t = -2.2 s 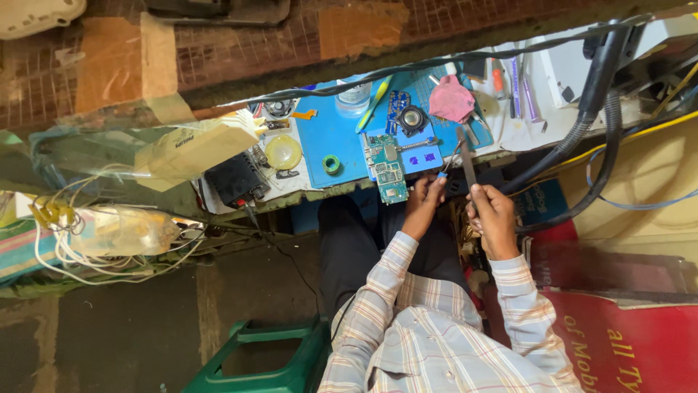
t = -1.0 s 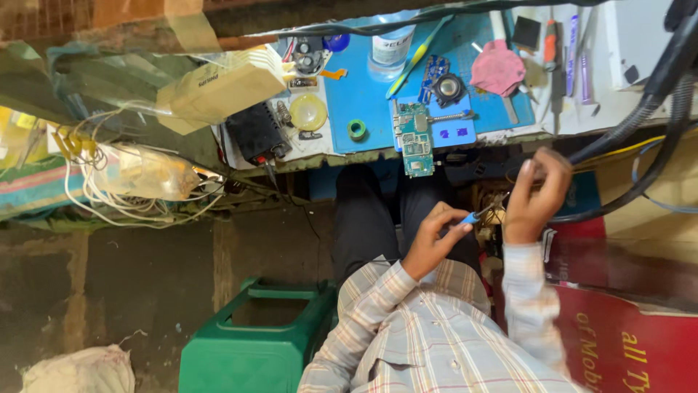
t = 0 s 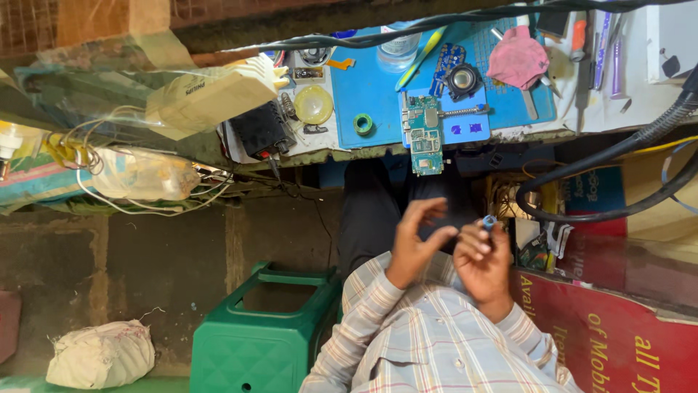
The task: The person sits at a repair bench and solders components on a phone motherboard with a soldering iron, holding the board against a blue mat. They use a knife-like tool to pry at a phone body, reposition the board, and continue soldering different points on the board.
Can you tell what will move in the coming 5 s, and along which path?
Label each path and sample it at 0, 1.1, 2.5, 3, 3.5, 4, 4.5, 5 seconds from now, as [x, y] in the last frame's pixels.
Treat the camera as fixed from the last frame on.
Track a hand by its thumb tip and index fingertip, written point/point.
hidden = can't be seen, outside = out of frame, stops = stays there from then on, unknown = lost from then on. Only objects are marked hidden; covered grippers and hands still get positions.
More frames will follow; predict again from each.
blue-handled soldering iron: [489, 223] [544, 201] [449, 113] [444, 112] [441, 115] stops
green phone motherboard: [424, 134] [423, 103] [411, 74] stops
blue board holder with black underside: [456, 121] [446, 112] [438, 96] stops
left hand: [452, 228]/[442, 201] [410, 111]/[408, 106] [413, 96]/[398, 82] stops
right hand: [498, 226]/[487, 228] [563, 223]/[557, 205] [453, 126]/[459, 112] [446, 126]/[454, 111] [444, 128]/[444, 118] stops

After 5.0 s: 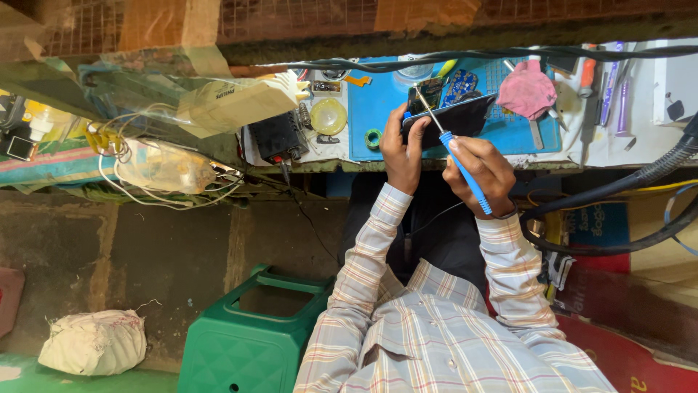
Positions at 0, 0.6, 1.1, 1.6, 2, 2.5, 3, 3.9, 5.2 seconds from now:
blue-handled soldering iron: [447, 140] [454, 141] [448, 141] [447, 138] [447, 138] [449, 136] [460, 133] [451, 134] [464, 129]
right hand: [448, 154]/[453, 143] [458, 156]/[465, 141] [449, 155]/[454, 141] [444, 153]/[455, 138] [446, 149]/[456, 136] [450, 147]/[462, 133] [463, 146]/[471, 130] [453, 146]/[461, 132] [465, 142]/[475, 130]

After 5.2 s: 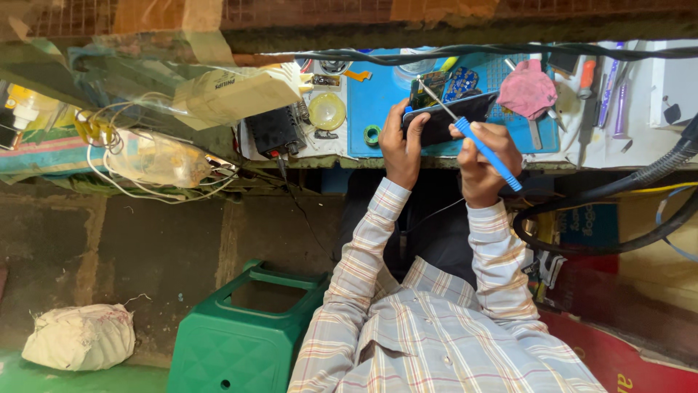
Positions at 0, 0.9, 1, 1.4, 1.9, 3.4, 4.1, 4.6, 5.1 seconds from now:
blue-handled soldering iron: [464, 127] [474, 107] [474, 107] [470, 110] [467, 118] [485, 102] stops
right hand: [465, 140]/[474, 127] [485, 116]/[488, 104] [485, 117]/[486, 105] [483, 120]/[484, 108] [477, 128]/[482, 116] [499, 109]/[497, 103] [494, 109]/[490, 102] stops

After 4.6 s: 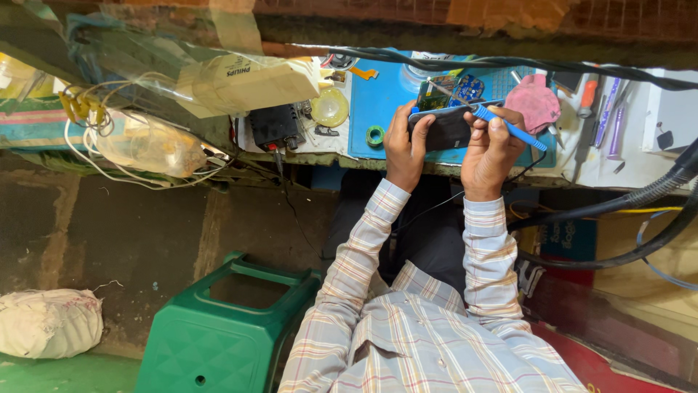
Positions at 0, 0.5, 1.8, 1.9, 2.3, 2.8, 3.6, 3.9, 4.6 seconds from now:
blue-handled soldering iron: [482, 112] [482, 112] [482, 124] [481, 125] [478, 128] [475, 131] [462, 137] [472, 144] [471, 134]
right hand: [496, 120]/[493, 112] [497, 119]/[493, 112] [491, 138]/[497, 126] [492, 139]/[496, 126] [484, 138]/[491, 129] [480, 141]/[487, 130] [459, 146]/[465, 139] [469, 155]/[476, 148] [471, 148]/[480, 135]

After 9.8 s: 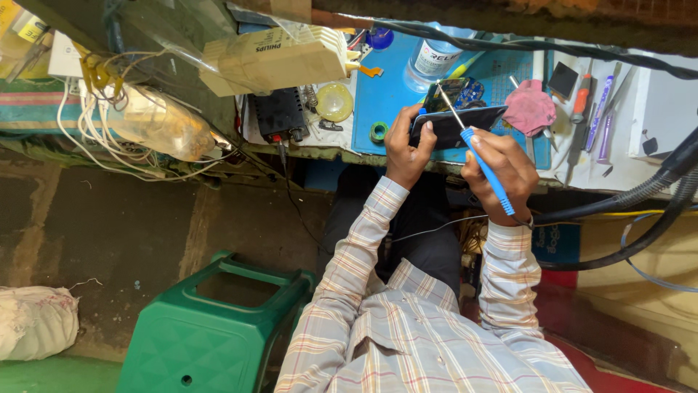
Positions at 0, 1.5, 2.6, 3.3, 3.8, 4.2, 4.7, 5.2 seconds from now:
blue-handled soldering iron: [468, 135] [469, 137] [463, 138] [465, 135] [465, 135] [505, 170] [558, 156] [465, 193]
green phone motherboard: [444, 96] [446, 95] [445, 93] [447, 93] [447, 92] [447, 99] [458, 124] [437, 205]
blue board holder with black underside: [457, 128] [458, 128] [458, 128] [459, 128] [460, 128] [459, 130] [460, 159] [435, 241]
left hand: [429, 124]/[424, 106] [430, 122]/[424, 106] [429, 122]/[424, 103] [429, 123]/[427, 103] [429, 123]/[425, 102] [431, 125]/[426, 105] [432, 143]/[433, 122] [413, 214]/[417, 197]
right hand: [466, 149]/[474, 136] [468, 149]/[476, 137] [459, 151]/[467, 140] [461, 148]/[470, 138] [459, 147]/[468, 137] [501, 198]/[516, 175] [534, 170]/[541, 161] [450, 217]/[459, 205]

